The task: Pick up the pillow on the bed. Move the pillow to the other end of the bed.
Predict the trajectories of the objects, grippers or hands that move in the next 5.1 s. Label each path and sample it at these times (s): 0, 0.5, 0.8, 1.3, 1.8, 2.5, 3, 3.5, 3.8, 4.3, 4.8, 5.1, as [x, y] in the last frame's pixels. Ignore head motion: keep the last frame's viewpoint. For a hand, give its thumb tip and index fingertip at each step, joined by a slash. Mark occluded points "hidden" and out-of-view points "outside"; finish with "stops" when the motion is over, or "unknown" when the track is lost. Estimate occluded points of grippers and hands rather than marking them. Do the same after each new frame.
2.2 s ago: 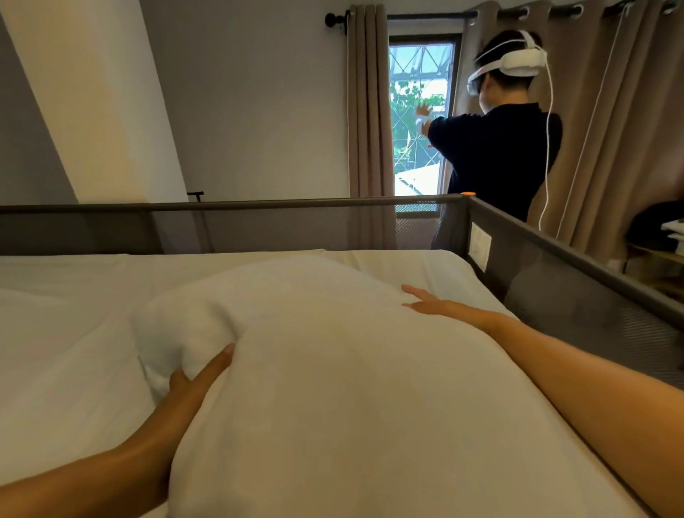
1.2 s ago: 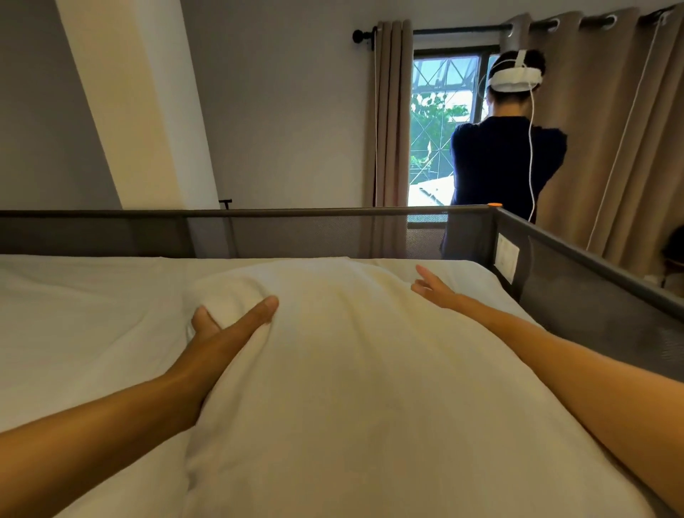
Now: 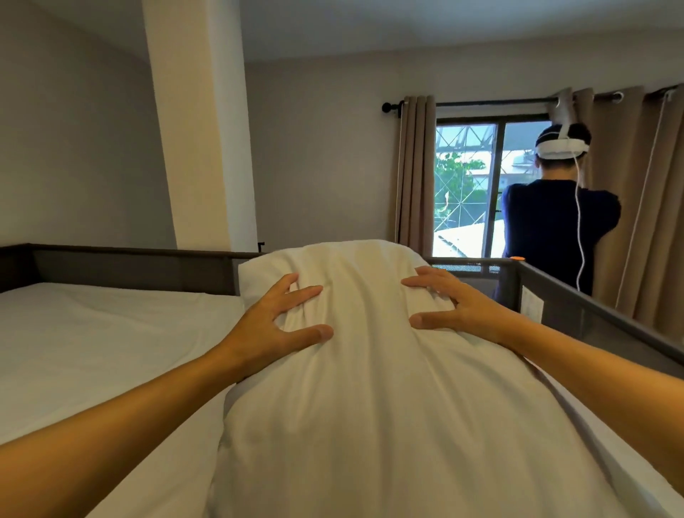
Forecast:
white pillow: [385, 390] [352, 356] [272, 310] outside hidden hidden hidden hidden hidden hidden hidden hidden
left hand: [328, 325]/[318, 279] [275, 270]/[276, 208] [146, 171]/[161, 104] outside unknown
right hand: [409, 318]/[402, 279] [384, 262]/[377, 205] [300, 177]/[299, 111] outside unknown

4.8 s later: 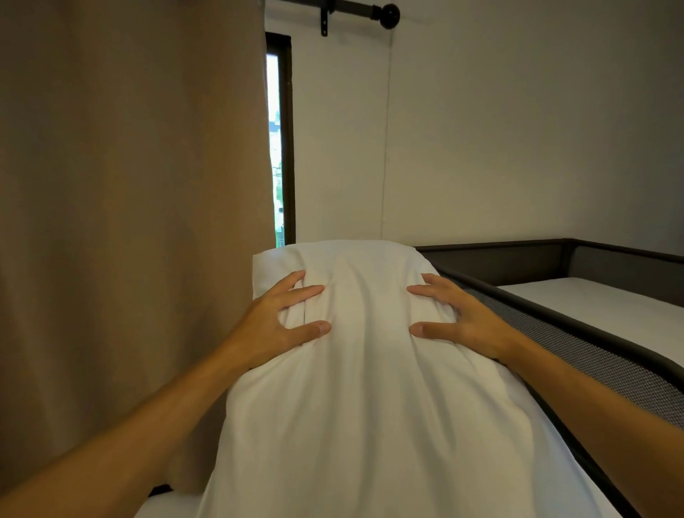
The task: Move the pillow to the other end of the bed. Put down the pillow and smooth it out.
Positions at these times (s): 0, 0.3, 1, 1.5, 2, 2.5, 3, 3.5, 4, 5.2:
white pillow: [379, 397] [393, 374] [425, 323] [418, 277] [458, 260] [495, 254] [522, 244] [531, 243] [530, 269] [509, 287]
left hand: [327, 324]/[322, 284] [346, 306]/[342, 271] [388, 271]/[384, 243] [386, 231]/[389, 210] [425, 210]/[428, 188] [472, 185]/[476, 172] [497, 176]/[502, 162] [513, 180]/[521, 169] [531, 214]/[543, 205] [520, 250]/[530, 244]
right hand: [413, 330]/[406, 288] [425, 316]/[419, 278] [452, 279]/[448, 250] [440, 231]/[441, 209] [480, 209]/[486, 186] [532, 192]/[535, 177] [557, 181]/[564, 167] [566, 182]/[578, 171] [570, 220]/[588, 212] [548, 257]/[568, 257]

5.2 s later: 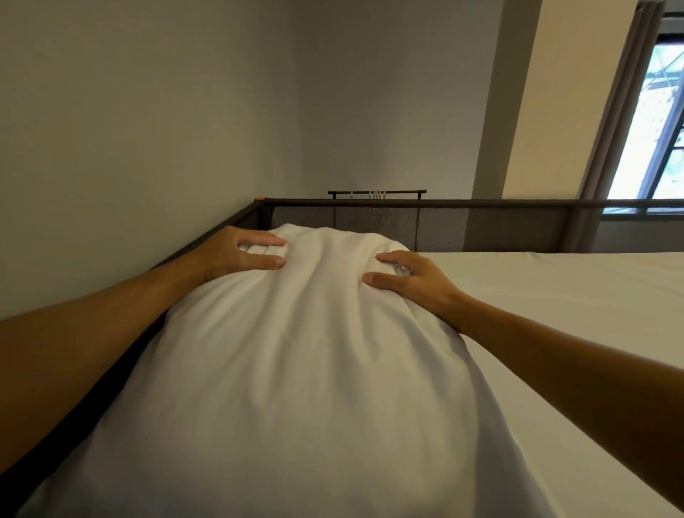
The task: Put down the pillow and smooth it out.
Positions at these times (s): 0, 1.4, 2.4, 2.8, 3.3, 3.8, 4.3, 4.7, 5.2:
white pillow: [310, 368] [317, 374] [292, 368] [304, 362] [312, 358] [315, 354] [307, 360] [308, 367] [306, 386]
left hand: [284, 266]/[290, 243] [278, 292]/[283, 274] [268, 290]/[273, 270] [258, 286]/[265, 269] [262, 299]/[268, 284] [307, 268]/[311, 257] [265, 263]/[265, 251] [271, 303]/[275, 282] [286, 347]/[293, 307]
right hand: [367, 271]/[375, 253] [371, 301]/[378, 282] [359, 306]/[368, 288] [362, 294]/[369, 272] [370, 304]/[377, 296] [325, 266]/[331, 260] [357, 273]/[371, 260] [354, 305]/[365, 300] [347, 354]/[352, 314]

